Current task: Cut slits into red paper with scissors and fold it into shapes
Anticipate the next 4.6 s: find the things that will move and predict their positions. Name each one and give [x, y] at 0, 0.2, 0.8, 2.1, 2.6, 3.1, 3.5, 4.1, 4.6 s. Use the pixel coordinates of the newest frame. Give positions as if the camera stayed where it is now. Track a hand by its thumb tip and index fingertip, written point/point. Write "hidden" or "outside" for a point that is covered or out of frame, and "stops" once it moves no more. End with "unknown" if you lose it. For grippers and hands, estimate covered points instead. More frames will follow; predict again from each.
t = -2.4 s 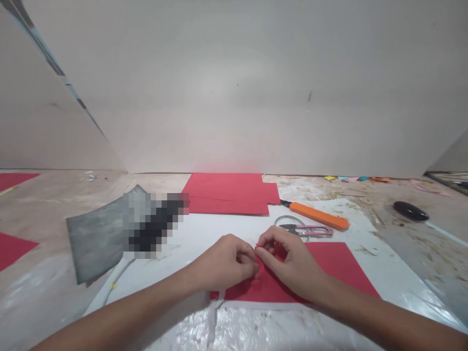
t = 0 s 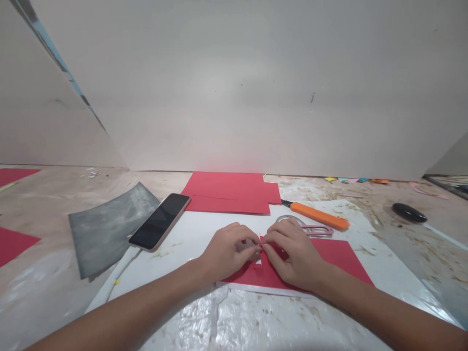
red paper sheet with slits and white edge: [280, 268] [280, 268] [283, 266] [285, 264] stops
left hand: [259, 247]/[259, 248] [261, 247]/[261, 251] [263, 246]/[262, 261] [265, 247]/[268, 257] [265, 250]/[269, 253] [267, 249]/[271, 261] [265, 250]/[270, 257] [264, 252]/[268, 258] [266, 253]/[268, 263]
right hand: [268, 244]/[264, 248] [269, 245]/[266, 249] [274, 249]/[271, 252] [274, 245]/[274, 253] [276, 246]/[274, 253] [278, 253]/[275, 254] [277, 251]/[274, 254] [277, 250]/[276, 256] [278, 254]/[277, 258]

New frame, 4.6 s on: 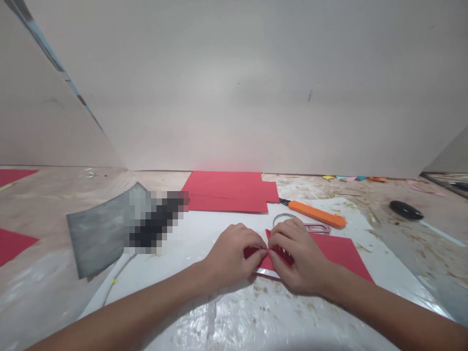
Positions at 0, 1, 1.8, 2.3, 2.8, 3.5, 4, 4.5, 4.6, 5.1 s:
left hand: [262, 251]/[264, 261] [258, 263]/[260, 267] [260, 252]/[258, 263] [270, 236]/[269, 238] [269, 234]/[264, 235] [259, 231]/[262, 230] [258, 233]/[263, 234] stops
right hand: [274, 253]/[273, 256] [272, 243]/[265, 245] [263, 244]/[258, 244] [268, 235]/[263, 239] [267, 236]/[263, 227] [267, 234]/[265, 237] [269, 233]/[266, 237] [270, 234]/[269, 238] stops

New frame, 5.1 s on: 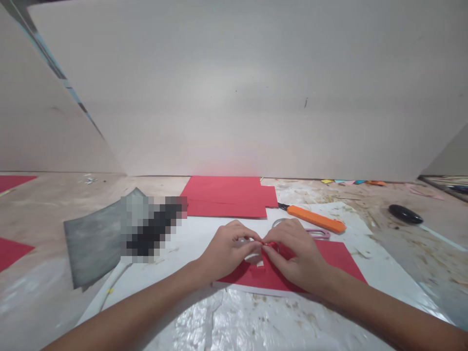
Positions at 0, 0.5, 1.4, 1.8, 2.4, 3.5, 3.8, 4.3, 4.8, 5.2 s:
left hand: [258, 242]/[262, 244] [258, 243]/[263, 245] [256, 243]/[262, 247] [257, 246]/[262, 250] [259, 251]/[262, 255] [258, 249]/[264, 251] [259, 250]/[265, 252] [258, 248]/[262, 252] stops
right hand: [268, 244]/[265, 248] [268, 243]/[266, 247] [269, 245]/[269, 250] [268, 248]/[269, 254] [269, 252]/[272, 259] [268, 250]/[270, 258] [268, 252]/[268, 255] stops

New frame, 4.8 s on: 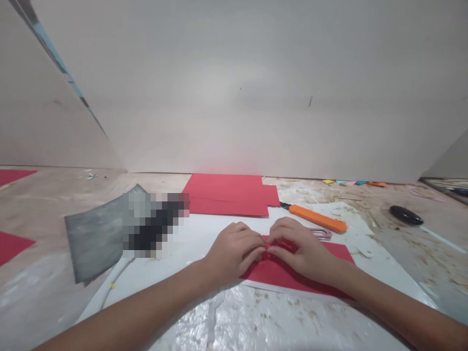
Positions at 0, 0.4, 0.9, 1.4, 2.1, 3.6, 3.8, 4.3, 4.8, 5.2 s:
left hand: [261, 248]/[265, 254] [261, 247]/[264, 251] [262, 247]/[264, 252] [262, 247]/[264, 249] [263, 247]/[267, 250] [265, 252]/[268, 253] [265, 251]/[269, 254] [263, 252]/[267, 256] [265, 263]/[270, 259] [263, 260]/[266, 260]
right hand: [271, 249]/[271, 251] [269, 250]/[270, 251] [271, 246]/[270, 250] [270, 247]/[272, 254] [272, 250]/[273, 254] [273, 255]/[271, 256] [273, 256]/[271, 256] [273, 254]/[273, 259] [273, 254]/[271, 260] [273, 255]/[274, 263]

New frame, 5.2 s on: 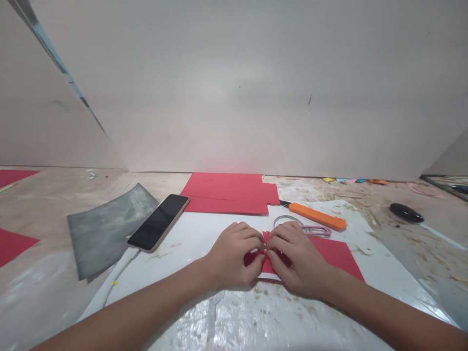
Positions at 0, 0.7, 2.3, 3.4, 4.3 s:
right hand: [272, 252]/[273, 260] [273, 255]/[271, 260] [271, 248]/[265, 236] [273, 246]/[268, 242] [272, 246]/[273, 251]

